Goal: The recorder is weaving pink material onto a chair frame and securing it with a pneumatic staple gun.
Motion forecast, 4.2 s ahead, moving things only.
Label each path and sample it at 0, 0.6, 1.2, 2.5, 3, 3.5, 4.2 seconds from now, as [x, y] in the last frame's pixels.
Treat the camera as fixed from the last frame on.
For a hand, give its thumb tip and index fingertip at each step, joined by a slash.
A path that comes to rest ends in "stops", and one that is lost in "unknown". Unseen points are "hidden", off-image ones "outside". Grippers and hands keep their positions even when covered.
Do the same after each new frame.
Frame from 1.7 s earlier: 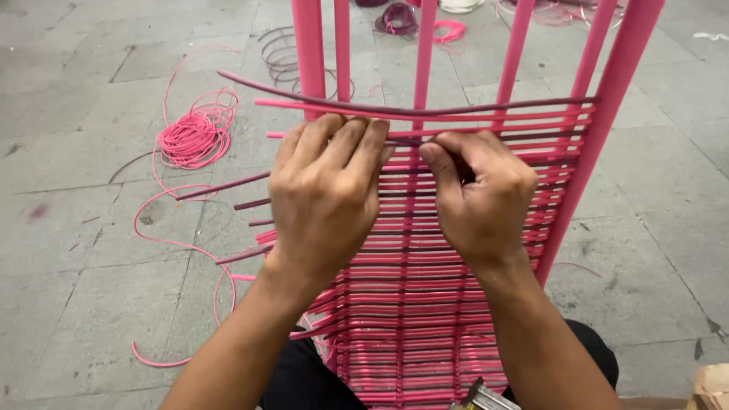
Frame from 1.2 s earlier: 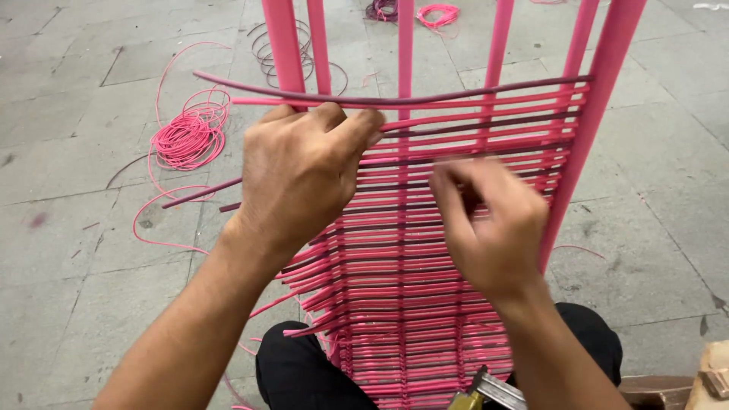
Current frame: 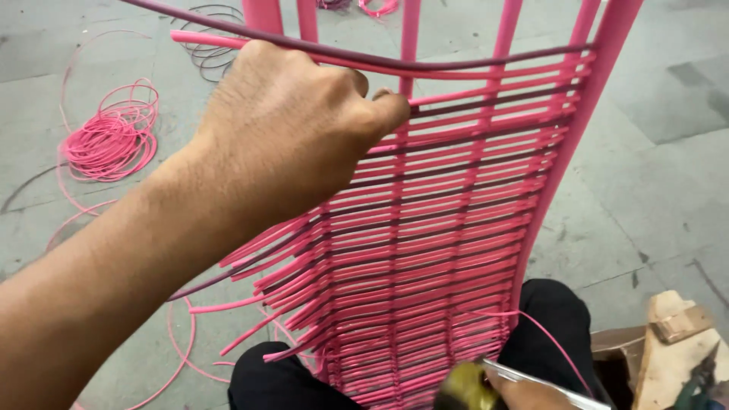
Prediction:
yellow pneumatic staple gun: hidden [523, 211] [502, 196] hidden hidden hidden hidden
short dark purple weaving strand: hidden [104, 212] [101, 212] [293, 152] [324, 263] [154, 229] [212, 200]
left hand: [340, 123]/[367, 111] [341, 122]/[350, 111] [358, 124]/[351, 116] [266, 162]/[267, 136] [279, 285]/[278, 259] [350, 159]/[351, 128] [379, 140]/[375, 91]

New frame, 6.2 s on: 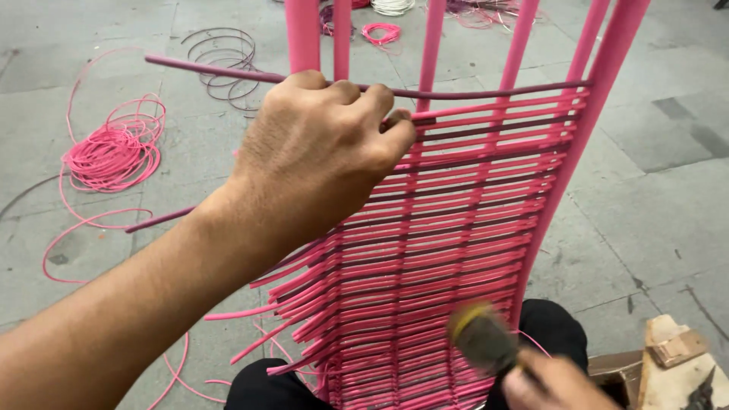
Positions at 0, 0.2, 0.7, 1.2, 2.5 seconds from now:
yellow pneumatic staple gun: [487, 339] [551, 279] [519, 213] [510, 205] [518, 204]
short dark purple weaving strand: [186, 212] [184, 208] [202, 201] stops
left hand: [373, 134]/[386, 127] [372, 133]/[376, 129] [377, 131]/[365, 136] [380, 133]/[369, 136] [395, 139]/[386, 133]
right hand: [514, 381]/[509, 374] [580, 349]/[514, 289] [619, 300]/[502, 206] [586, 287]/[521, 160] [581, 284]/[509, 188]

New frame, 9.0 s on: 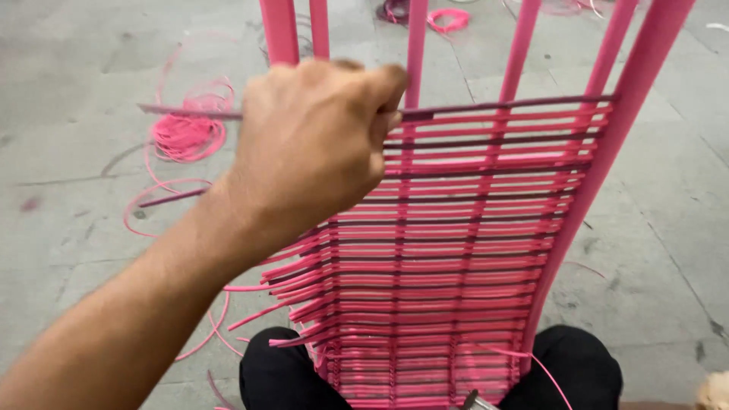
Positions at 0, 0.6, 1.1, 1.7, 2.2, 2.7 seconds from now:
yellow pneumatic staple gun: [478, 402] [511, 342] [445, 226] [401, 218] [419, 227] [474, 214]
left hand: [389, 111]/[379, 107] [344, 107]/[351, 96] [350, 111]/[348, 105] [359, 120]/[357, 110] [357, 121]/[352, 115] unknown
right hand: outside/[571, 368] [628, 365]/[574, 306] [492, 319]/[465, 213] [362, 313]/[455, 191] [393, 315]/[460, 198] [474, 333]/[433, 241]

